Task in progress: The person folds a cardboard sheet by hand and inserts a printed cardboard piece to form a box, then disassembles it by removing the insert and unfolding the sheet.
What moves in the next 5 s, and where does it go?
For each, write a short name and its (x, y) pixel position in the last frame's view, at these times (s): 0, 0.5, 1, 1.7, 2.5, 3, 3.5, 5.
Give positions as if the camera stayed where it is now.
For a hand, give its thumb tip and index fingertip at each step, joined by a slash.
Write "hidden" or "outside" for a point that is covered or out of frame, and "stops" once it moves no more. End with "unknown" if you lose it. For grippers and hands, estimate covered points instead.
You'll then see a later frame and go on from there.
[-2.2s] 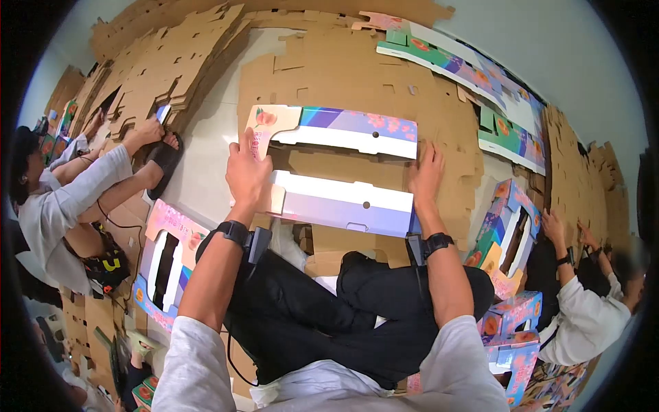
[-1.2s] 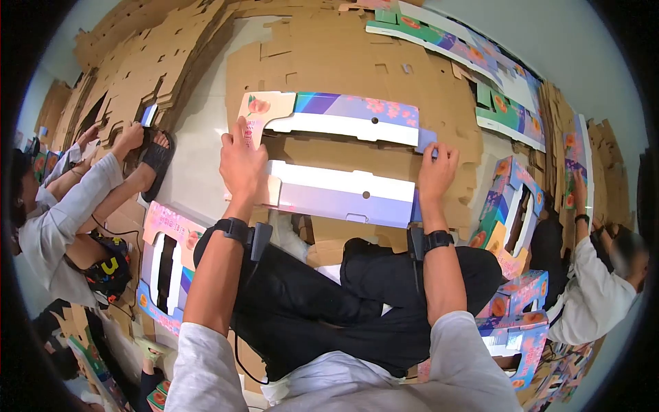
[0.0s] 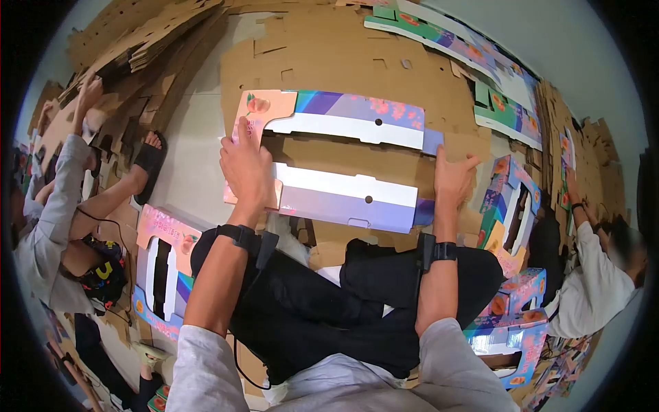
printed peach gift box: (332, 158) (328, 157) (330, 156) (322, 160) (361, 171) (362, 173) (363, 173) (393, 172)
left hand: (254, 147)/(243, 119) (257, 147)/(241, 121) (258, 146)/(241, 119) (265, 146)/(247, 119) (304, 152)/(280, 121) (304, 154)/(279, 123) (303, 153)/(280, 123) (331, 173)/(321, 129)
right hand: (444, 146)/(473, 155) (439, 131)/(458, 136) (457, 135)/(429, 138) (386, 123)/(408, 88) (417, 134)/(424, 117) (424, 127)/(425, 124) (425, 124)/(423, 122) (467, 172)/(472, 128)

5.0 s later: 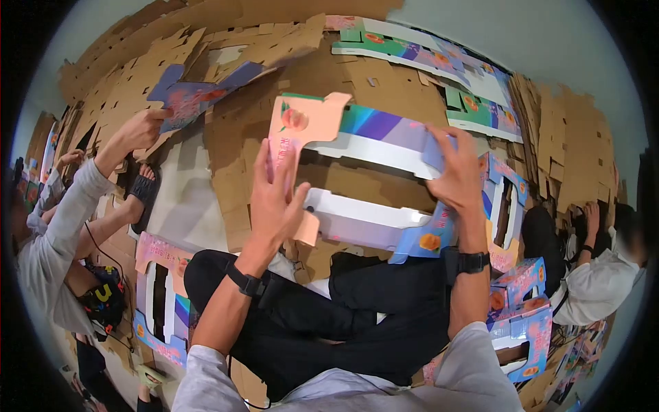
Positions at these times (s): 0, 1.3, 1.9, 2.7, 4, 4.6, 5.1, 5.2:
printed peach gift box: (360, 178) (427, 110) (439, 112) (389, 137) (331, 190) stops
die-cut cardboard box sheet: (239, 74) (271, 103) (293, 123) (310, 150) stops
left hand: (305, 187)/(291, 148) (303, 174)/(285, 151) (336, 169)/(329, 165) (328, 236)/(331, 222) (271, 150)/(271, 130) (264, 150)/(268, 131) (267, 159)/(271, 141) (270, 160)/(273, 141)
right hand: (435, 170)/(430, 126) (482, 149)/(514, 130) (486, 147)/(519, 135) (430, 159)/(464, 136) (380, 137)/(385, 136) (381, 139)/(387, 143) (377, 144)/(381, 140) (376, 142)/(387, 120)

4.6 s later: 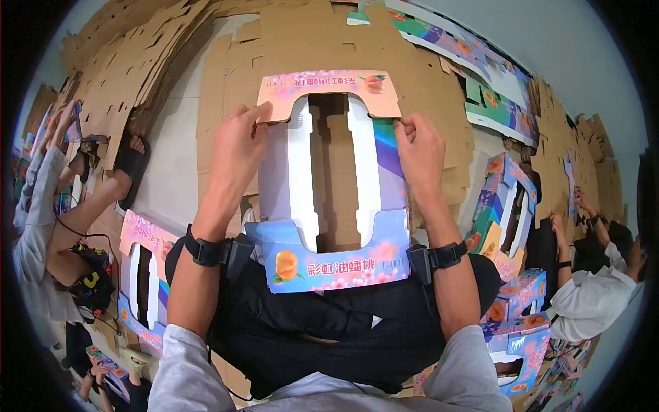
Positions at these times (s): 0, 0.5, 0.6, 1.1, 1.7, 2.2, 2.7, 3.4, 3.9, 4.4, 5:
printed peach gift box: (332, 177) (333, 178) (333, 178) (332, 184) (332, 183) (329, 179) (332, 178) (332, 197) (331, 204) (335, 187) (352, 174)
left hand: (260, 126)/(266, 103) (262, 136)/(269, 116) (266, 138)/(271, 115) (304, 174)/(299, 134) (307, 196)/(315, 155) (325, 205)/(326, 175) (282, 238)/(247, 216) (259, 220)/(256, 207) (274, 222)/(261, 203) (284, 177)/(273, 174) (316, 159)/(308, 106)
right hand: (398, 125)/(405, 130) (393, 130)/(398, 125) (393, 127)/(408, 103) (381, 160)/(395, 128) (348, 202)/(361, 154) (353, 168)/(373, 118) (356, 170)/(376, 122) (353, 167)/(376, 120) (358, 168)/(380, 123) (356, 157)/(379, 113) (365, 154)/(383, 111)

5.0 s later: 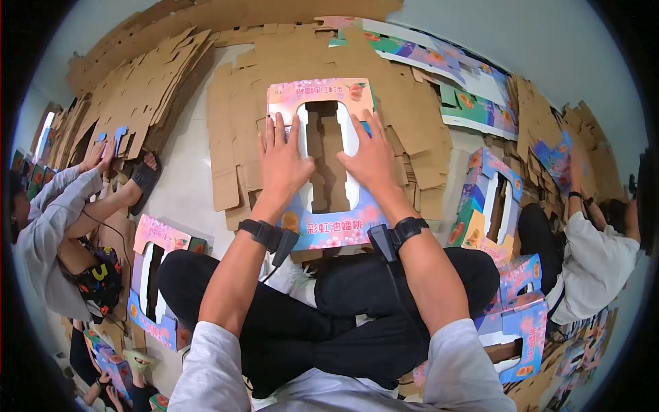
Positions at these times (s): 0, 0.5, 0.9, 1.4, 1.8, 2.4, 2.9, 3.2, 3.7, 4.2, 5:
printed peach gift box: (325, 160) (328, 161) (324, 167) (366, 142) (536, 341) (511, 360) hidden hidden hidden hidden hidden
die-cut cardboard box sheet: (314, 124) (314, 124) (314, 124) (314, 124) (298, 122) (320, 129) (309, 124) (308, 115) (304, 124) (287, 129) (305, 134)
left hand: (304, 159)/(295, 117) (303, 151)/(284, 121) (279, 166)/(274, 157) (250, 153)/(265, 149) (280, 189)/(280, 183) (283, 203)/(276, 185) (291, 195)/(265, 181) (235, 161)/(241, 159) (238, 169)/(238, 142) (201, 177)/(206, 172) (257, 171)/(252, 139)
right hand: (342, 152)/(355, 117) (349, 142)/(371, 117) (374, 159)/(376, 166) (452, 159)/(431, 152) (511, 166)/(483, 143) (393, 132)/(381, 138) (372, 173)/(381, 166) (362, 151)/(360, 161) (355, 198)/(359, 206) (358, 165)/(352, 171) (392, 197)/(391, 189)

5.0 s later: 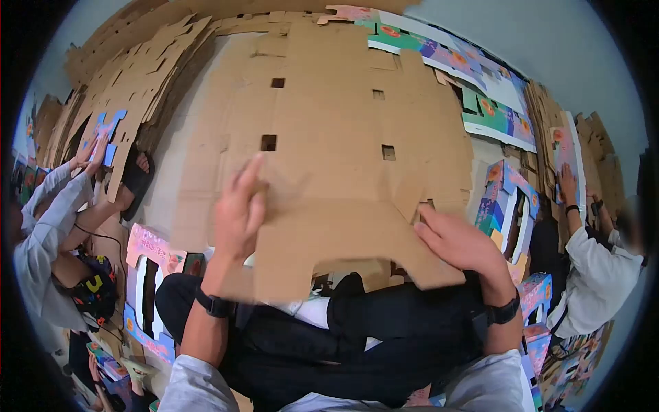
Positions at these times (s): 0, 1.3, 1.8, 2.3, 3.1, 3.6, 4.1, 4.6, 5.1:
die-cut cardboard box sheet: (324, 154) (330, 158) (332, 144) (331, 159) (335, 148) (335, 147) (334, 151) (323, 151) (315, 147)
left hand: (261, 193)/(254, 154) (278, 234)/(287, 188) (279, 212)/(282, 190) (300, 235)/(288, 215) (283, 232)/(282, 210) (269, 228)/(265, 200) (268, 225)/(265, 182) (249, 219)/(253, 182) (249, 220)/(250, 189)
right hand: (420, 227)/(416, 215) (396, 219)/(402, 207) (387, 197)/(387, 188) (408, 209)/(407, 207) (458, 189)/(452, 192) (473, 221)/(454, 195) (471, 241)/(444, 223) (444, 226)/(436, 211) (435, 201)/(438, 191)

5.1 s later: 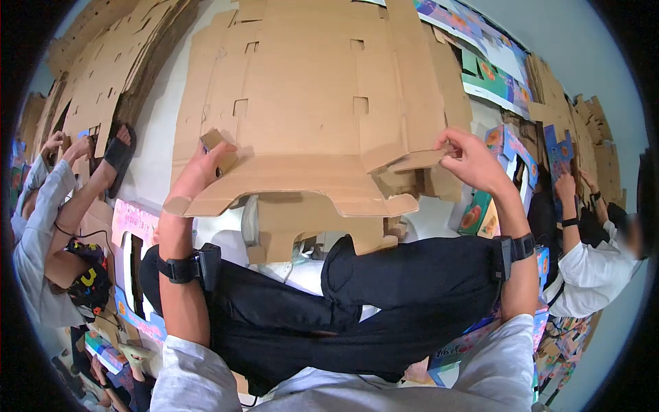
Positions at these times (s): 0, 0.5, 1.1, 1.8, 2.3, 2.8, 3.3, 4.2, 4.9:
die-cut cardboard box sheet: (304, 98) (310, 94) (327, 125) (330, 117) (322, 117) (310, 114) (309, 120) (309, 133) (339, 133)
left hand: (232, 182)/(233, 148) (256, 178)/(260, 162) (266, 190)/(287, 169) (290, 205)/(296, 190) (290, 206)/(296, 191) (267, 199)/(270, 146) (215, 188)/(203, 156) (228, 170)/(240, 126) (294, 210)/(317, 196)
right hand: (437, 159)/(439, 149) (427, 116)/(432, 114) (479, 105)/(473, 106) (412, 157)/(415, 180) (366, 172)/(373, 181) (360, 144)/(343, 155) (358, 145)/(341, 156) (358, 153)/(345, 161) (358, 147)/(340, 158)

